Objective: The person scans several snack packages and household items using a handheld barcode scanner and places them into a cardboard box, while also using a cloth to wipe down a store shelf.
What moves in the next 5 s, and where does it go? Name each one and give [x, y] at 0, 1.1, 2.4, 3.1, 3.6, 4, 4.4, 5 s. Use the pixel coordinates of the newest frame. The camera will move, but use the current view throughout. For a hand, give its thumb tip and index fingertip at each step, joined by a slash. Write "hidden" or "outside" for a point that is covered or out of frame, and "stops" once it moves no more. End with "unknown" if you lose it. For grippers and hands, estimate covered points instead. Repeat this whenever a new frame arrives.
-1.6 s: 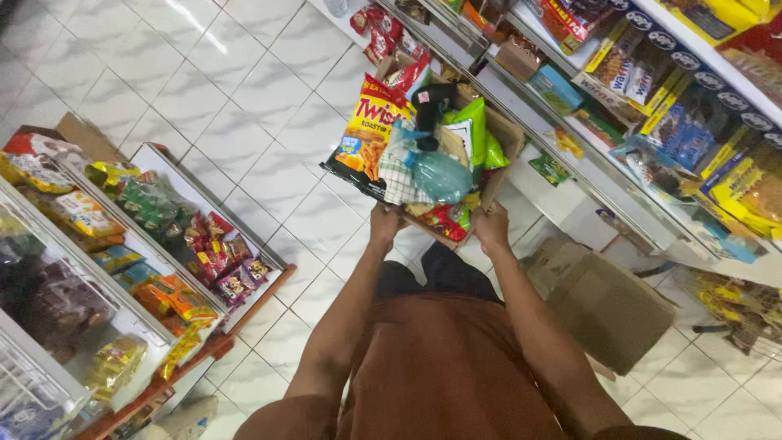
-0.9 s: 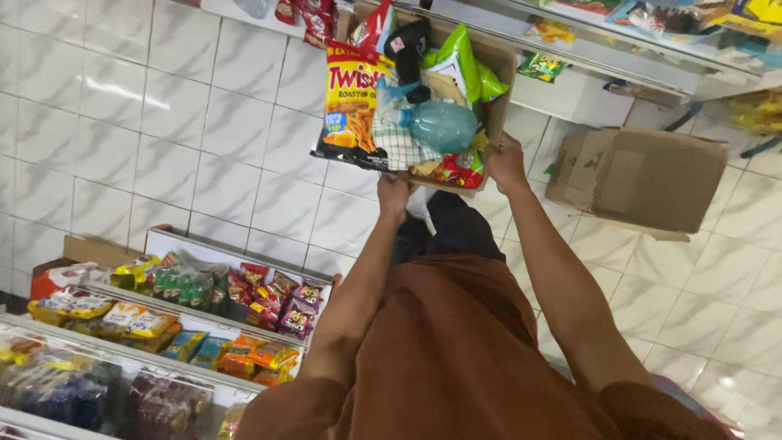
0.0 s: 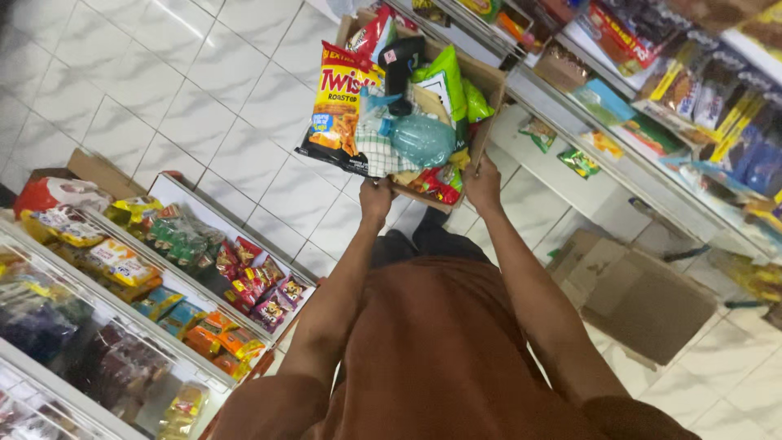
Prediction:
yellow Twistko snack bag: [340, 108] [311, 91] [334, 71] [343, 103] [352, 121] stops
blue spray bottle: [420, 138] [414, 139] [459, 144] [459, 153] stops
green and white checkered cloth: [379, 147] [404, 101] [406, 128] [426, 142] [381, 129] [388, 73] [405, 70] [412, 114]
pale yellow wiping cloth: [428, 104] [411, 78] [411, 78] [411, 78] [411, 78] [410, 121] [415, 127] [396, 160]
black handheld barcode scanner: [401, 70] [405, 49] stops
left hand: [384, 179]/[386, 178] [345, 85]/[346, 58] [392, 117]/[404, 103] [371, 101]/[389, 73] [369, 89]/[385, 72] [369, 71]/[387, 25] [387, 65]/[407, 38] [386, 141]/[431, 92]
right hand: [471, 164]/[470, 150] [368, 145]/[382, 126] [442, 130]/[467, 114] [446, 121]/[450, 127] [378, 117]/[403, 134] [374, 145]/[405, 140] [406, 149]/[414, 150] [425, 166]/[413, 170]

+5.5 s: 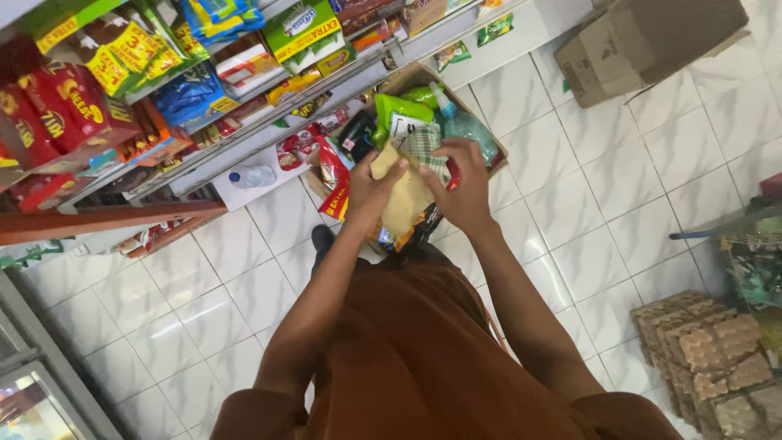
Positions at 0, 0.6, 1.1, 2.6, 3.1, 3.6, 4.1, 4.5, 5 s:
pale yellow wiping cloth: [402, 193] [217, 183] hidden hidden hidden hidden outside hidden hidden
left hand: [404, 162]/[400, 157] [154, 146]/[129, 131] unknown
right hand: [419, 172]/[435, 149] [192, 183]/[198, 158] unknown

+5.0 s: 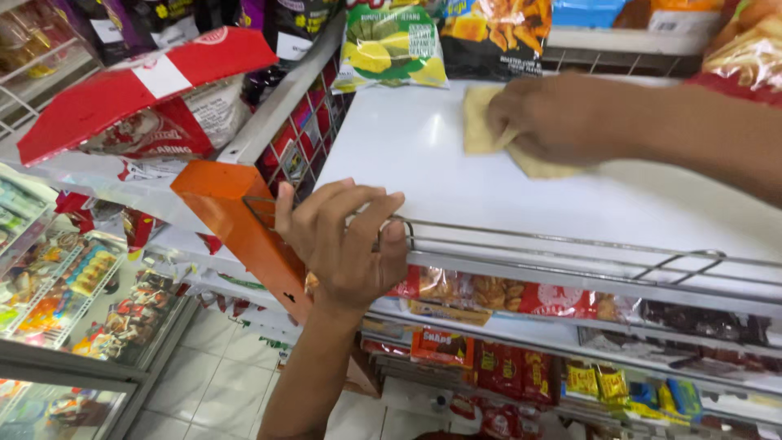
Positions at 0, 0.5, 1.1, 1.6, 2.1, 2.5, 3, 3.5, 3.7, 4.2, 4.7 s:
pale yellow wiping cloth: [513, 132] [538, 225] [540, 193] [766, 172] outside outside outside outside outside outside outside
left hand: [400, 214]/[396, 195] [573, 242]/[564, 218] [681, 269]/[683, 232] [757, 309]/outside outside outside outside outside outside outside outside
right hand: [514, 142]/[500, 130] [565, 229]/[538, 206] [614, 212]/[598, 191] outside outside outside outside outside outside outside outside

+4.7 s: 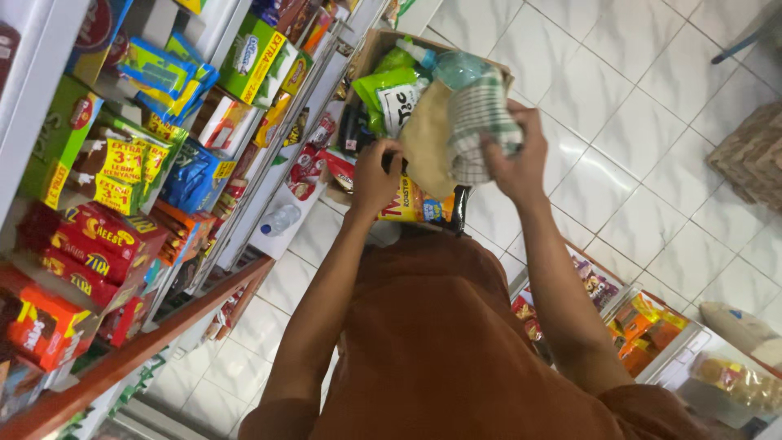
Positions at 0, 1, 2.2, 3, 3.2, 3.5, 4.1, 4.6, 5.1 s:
yellow Twistko snack bag: [415, 202] [415, 197] [404, 195] [350, 215] [329, 241] [297, 220] [270, 320] [303, 365] [317, 313]
green and white checkered cloth: [480, 126] [423, 128] [458, 193] [360, 239] [358, 199] [293, 259] [295, 285] [303, 308] [356, 304]
pale yellow wiping cloth: [428, 141] [456, 121] stops
left hand: [399, 157]/[396, 146] [389, 214]/[389, 178] [379, 204]/[380, 204] [324, 261]/[331, 236] [291, 280]/[306, 254] [263, 294]/[275, 267] [243, 362]/[236, 338] [229, 418]/[226, 431] [254, 329]/[252, 311]
right hand: [487, 140]/[504, 121] [418, 167]/[415, 136] [439, 167]/[452, 150] [348, 278]/[335, 254] [332, 246]/[336, 215] [280, 324]/[256, 306] [265, 335]/[258, 309] [281, 355]/[271, 326] [322, 332]/[317, 301]

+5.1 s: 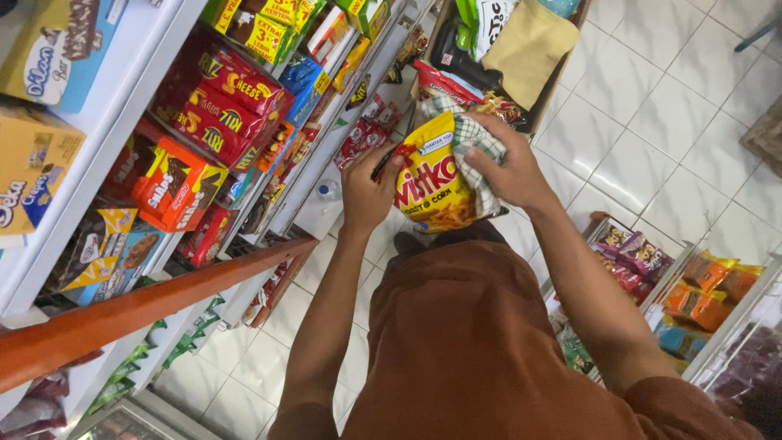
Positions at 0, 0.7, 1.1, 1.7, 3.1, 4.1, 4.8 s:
yellow Twistko snack bag: [437, 175] [476, 102] [463, 103] [427, 78] [418, 76] [448, 25] [451, 69]
green and white checkered cloth: [481, 159] [525, 79] [529, 52] [530, 69] stops
black handheld barcode scanner: [462, 59] [462, 59] [462, 59] [462, 59] outside [526, 29] [508, 65]
left hand: [397, 156]/[392, 145] [441, 96]/[438, 92] [421, 102]/[420, 95] [455, 105]/[415, 101] [396, 99]/[415, 92] [449, 55]/[418, 56] [430, 62]/[438, 80]
right hand: [467, 156]/[463, 124] [508, 127]/[510, 77] [524, 85]/[523, 47] [483, 91]/[468, 75] [499, 29]/[486, 0] [507, 73]/[513, 53] [522, 83]/[514, 46]

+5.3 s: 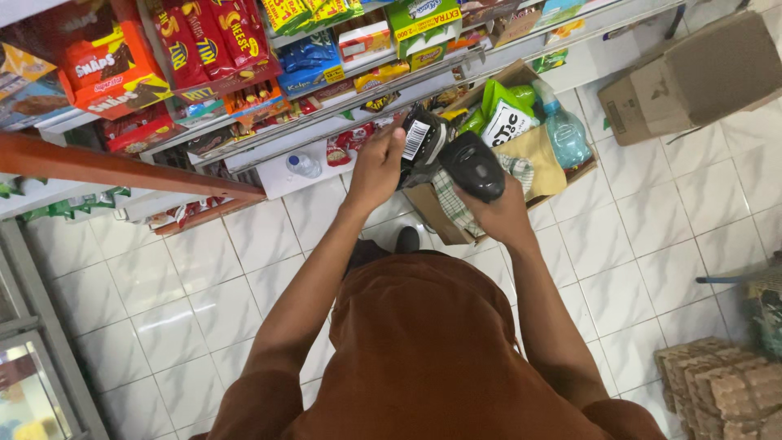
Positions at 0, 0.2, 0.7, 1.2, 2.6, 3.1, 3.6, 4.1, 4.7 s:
yellow Twistko snack bag: [419, 143] [435, 131] [488, 94] outside hidden hidden hidden hidden hidden
black handheld barcode scanner: [473, 167] [488, 139] [562, 107] outside hidden hidden hidden hidden outside
left hand: [402, 130]/[408, 111] [442, 178]/[445, 141] [435, 154]/[429, 98] outside unknown
right hand: [459, 189]/[466, 171] [474, 146]/[471, 140] [500, 132]/[517, 104] outside unknown

